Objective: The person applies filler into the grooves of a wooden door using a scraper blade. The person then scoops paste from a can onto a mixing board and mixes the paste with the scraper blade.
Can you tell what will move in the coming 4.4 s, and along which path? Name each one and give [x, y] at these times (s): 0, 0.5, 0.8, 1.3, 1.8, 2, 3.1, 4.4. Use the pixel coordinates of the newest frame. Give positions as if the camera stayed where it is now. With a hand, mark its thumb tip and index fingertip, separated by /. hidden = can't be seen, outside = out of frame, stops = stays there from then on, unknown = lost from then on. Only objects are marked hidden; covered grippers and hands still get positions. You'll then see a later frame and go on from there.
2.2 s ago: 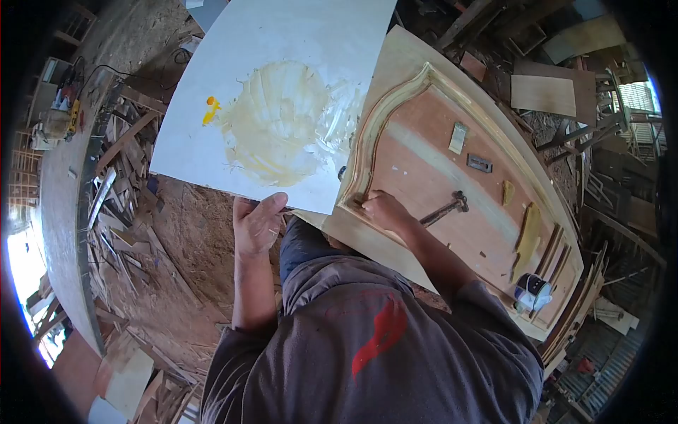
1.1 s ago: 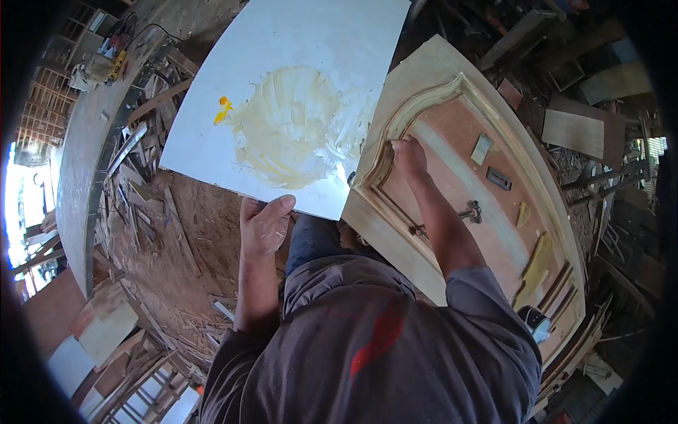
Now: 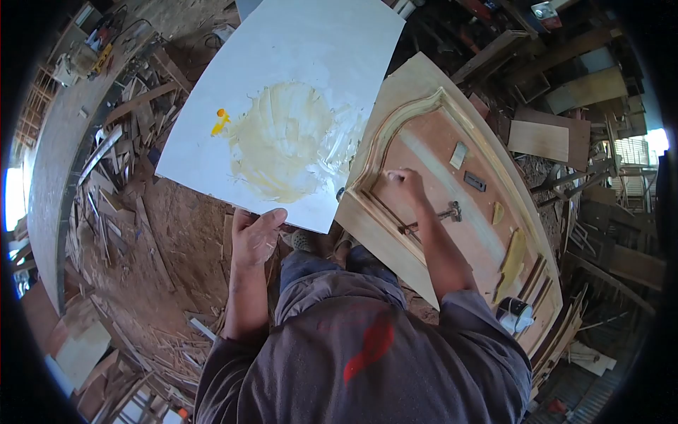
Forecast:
white mixing board with filler paste: [284, 114] [281, 127] [279, 129] [268, 137] [268, 138] [263, 141] [250, 136] [246, 145]
small narrow scraper blade: [389, 173] [384, 154] [385, 159] [381, 152] [387, 153] [390, 136] [391, 145] [382, 160]
left hand: [280, 214]/[273, 180] [293, 223]/[273, 191] [293, 227]/[271, 196] [287, 232]/[266, 201] [285, 233]/[265, 202] [282, 235]/[262, 205] [267, 233]/[248, 202] [268, 240]/[247, 209]
right hand: [391, 178]/[389, 173] [387, 160]/[385, 160] [390, 161]/[389, 162] [385, 156]/[384, 157] [387, 153]/[386, 151] [392, 136]/[391, 136] [393, 147]/[390, 143] [384, 162]/[382, 161]

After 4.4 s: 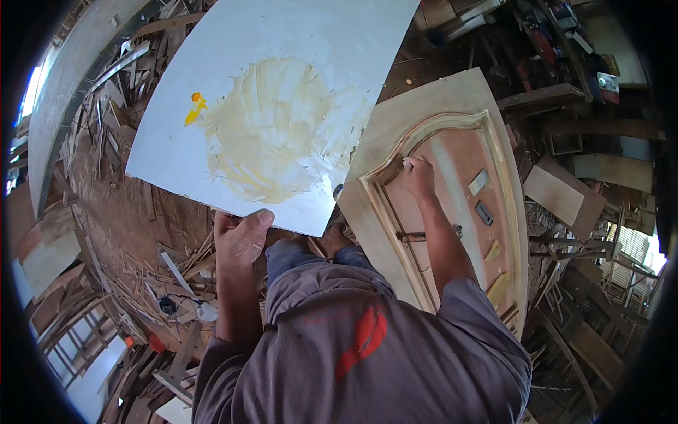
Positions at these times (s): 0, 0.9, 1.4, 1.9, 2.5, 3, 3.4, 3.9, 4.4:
white mixing board with filler paste: [273, 102] [273, 102] [284, 107] [283, 110] [275, 117] [271, 123] [261, 126] [264, 123] [268, 125]
small narrow scraper blade: [406, 161] [390, 180] [380, 189] [382, 184] [388, 203] [382, 187] [381, 188] [389, 193] [383, 192]
left hand: [265, 218]/[252, 174] [261, 222]/[246, 176] [271, 226]/[253, 175] [272, 233]/[254, 182] [269, 242]/[250, 193] [265, 246]/[250, 197] [259, 246]/[245, 200] [263, 246]/[246, 199] [267, 248]/[249, 200]
right hand: [407, 164]/[405, 162] [393, 185]/[391, 180] [385, 198]/[380, 192] [391, 193]/[382, 187] [395, 208]/[390, 206] [391, 192]/[384, 189] [387, 195]/[382, 192] [398, 202]/[391, 197] [393, 199]/[385, 197]

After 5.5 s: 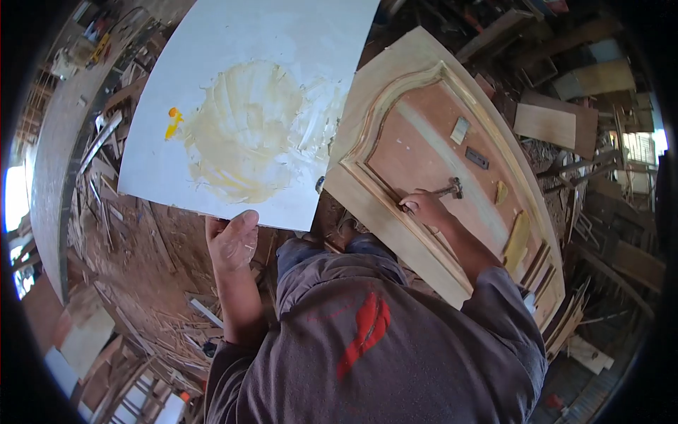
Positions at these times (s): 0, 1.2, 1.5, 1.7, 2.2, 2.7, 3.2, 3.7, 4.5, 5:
white mixing board with filler paste: [252, 103] [407, 114] [404, 130] [406, 134] [383, 137] [365, 142] [334, 164] [341, 145] [510, 171] [531, 190]
small narrow scraper blade: [404, 207] [466, 241] [460, 233] [452, 229] [446, 229] [427, 206] [407, 209] [477, 212] [518, 220] [537, 235]
left hand: [246, 217]/[227, 173] [333, 228]/[319, 170] [346, 255]/[331, 206] [347, 271]/[344, 227] [333, 289]/[324, 248] [321, 292]/[307, 252] [323, 325]/[294, 280] [325, 309]/[301, 265] [443, 255]/[449, 227] [450, 263]/[460, 241]
right hand: [411, 206]/[404, 204] [465, 244]/[465, 238] [459, 239]/[460, 232] [449, 240]/[456, 228] [445, 239]/[449, 227] [428, 221]/[430, 205] [421, 217]/[410, 206] [475, 215]/[479, 205] [521, 230]/[522, 223] [536, 243]/[538, 238]

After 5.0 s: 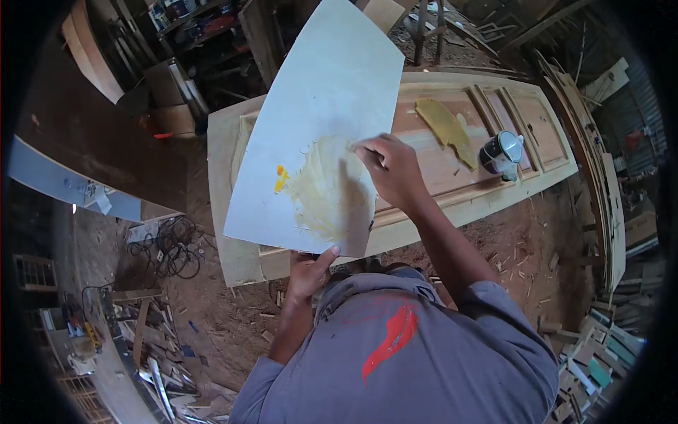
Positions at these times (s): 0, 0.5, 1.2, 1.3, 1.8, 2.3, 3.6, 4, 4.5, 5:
white mixing board with filler paste: [321, 129] [313, 132] [266, 190] [276, 189] [334, 159] [375, 132] [374, 108] [368, 124] [368, 162] [370, 160]
small narrow scraper blade: [356, 148] [360, 186] [308, 182] [324, 208] [436, 172] [436, 159] [423, 184] stops
left hand: [335, 248]/[325, 227] [333, 246]/[322, 223] [349, 267]/[327, 251] [365, 263]/[341, 250] [383, 233]/[363, 218] [429, 196]/[403, 180] [446, 199]/[419, 177] [411, 201]/[403, 188] [396, 220]/[388, 213] [470, 173]/[444, 165]
right hand: [364, 153]/[360, 149] [374, 188]/[360, 189] [327, 183]/[319, 182] [343, 200]/[337, 198] [448, 164]/[438, 167] [459, 161]/[461, 148] [443, 174]/[439, 177] [434, 180]/[431, 178] [482, 183]/[483, 179] [489, 173]/[488, 171]

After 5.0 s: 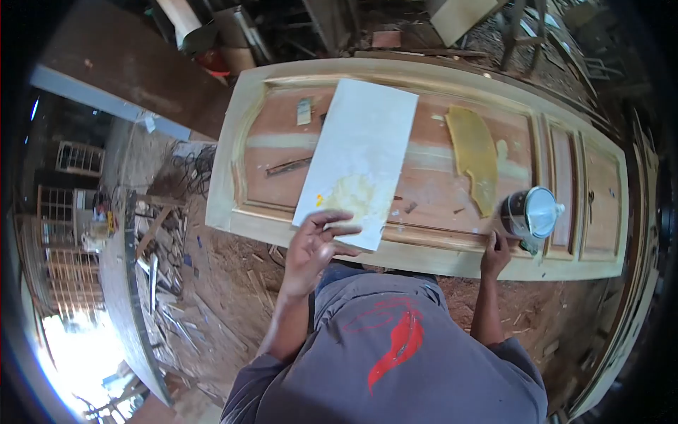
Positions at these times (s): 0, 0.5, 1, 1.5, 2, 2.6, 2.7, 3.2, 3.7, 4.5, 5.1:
small narrow scraper blade: [410, 207] [410, 207] [410, 207] [410, 207] [410, 207] [410, 207] [408, 206] [400, 212] [290, 214] [222, 211] [214, 207]
medium scraper with filler-coated tip: hidden hidden hidden [277, 124] [334, 193] [343, 230] [338, 238] [313, 255] [264, 270] [195, 229] [194, 226]
left hand: [329, 243]/[338, 212] [117, 215]/[126, 154] [127, 167]/[136, 129] [257, 157]/[262, 149] [330, 197]/[333, 197] [342, 238]/[336, 235] [337, 244]/[332, 243] [314, 263]/[312, 260] [265, 275]/[263, 274] [196, 235]/[193, 228] [198, 234]/[191, 224]
right hand: [493, 234]/[495, 230] [323, 131]/[324, 125] [305, 104]/[293, 102] [277, 136]/[283, 129] [401, 229]/[408, 222] [430, 212]/[430, 208] [421, 208]/[419, 204] [400, 219]/[398, 213] [292, 226]/[288, 223] [203, 211]/[204, 211] [196, 209]/[197, 209]

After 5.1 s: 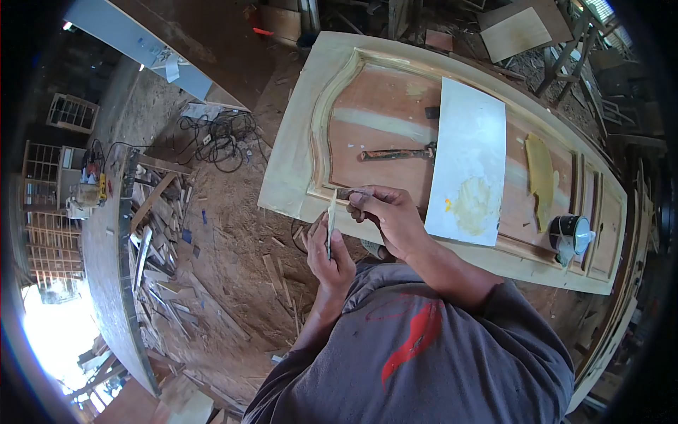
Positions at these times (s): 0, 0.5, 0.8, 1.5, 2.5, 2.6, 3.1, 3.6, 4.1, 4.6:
small narrow scraper blade: [344, 194] [350, 195] [363, 199] [479, 205] hidden hidden hidden hidden hidden hidden
medium scraper with filler-coated tip: [331, 220] [344, 216] [358, 223] [383, 228] [553, 235] [565, 234] [596, 245] [597, 267] stops
wide crusty scraper with green grip: [564, 255] [564, 255] [564, 255] [564, 255] [571, 256] [575, 258] [590, 262] [588, 274] [590, 274] [594, 272]
left hand: [336, 233]/[326, 217] [341, 233]/[338, 212] [355, 240]/[353, 220] [385, 240]/[379, 233] [555, 241]/[548, 235] [568, 240]/[562, 235] [597, 256]/[592, 242] [598, 282]/[591, 273] [598, 287]/[595, 263] [600, 283]/[597, 266]
right hand: [356, 198]/[347, 196] [361, 197]/[354, 201] [379, 204]/[373, 207] [484, 211]/[481, 202] [571, 257]/[576, 260] [577, 259]/[578, 262] [605, 266]/[604, 258] [601, 277]/[602, 269] [604, 279]/[604, 272] [607, 277]/[609, 271]

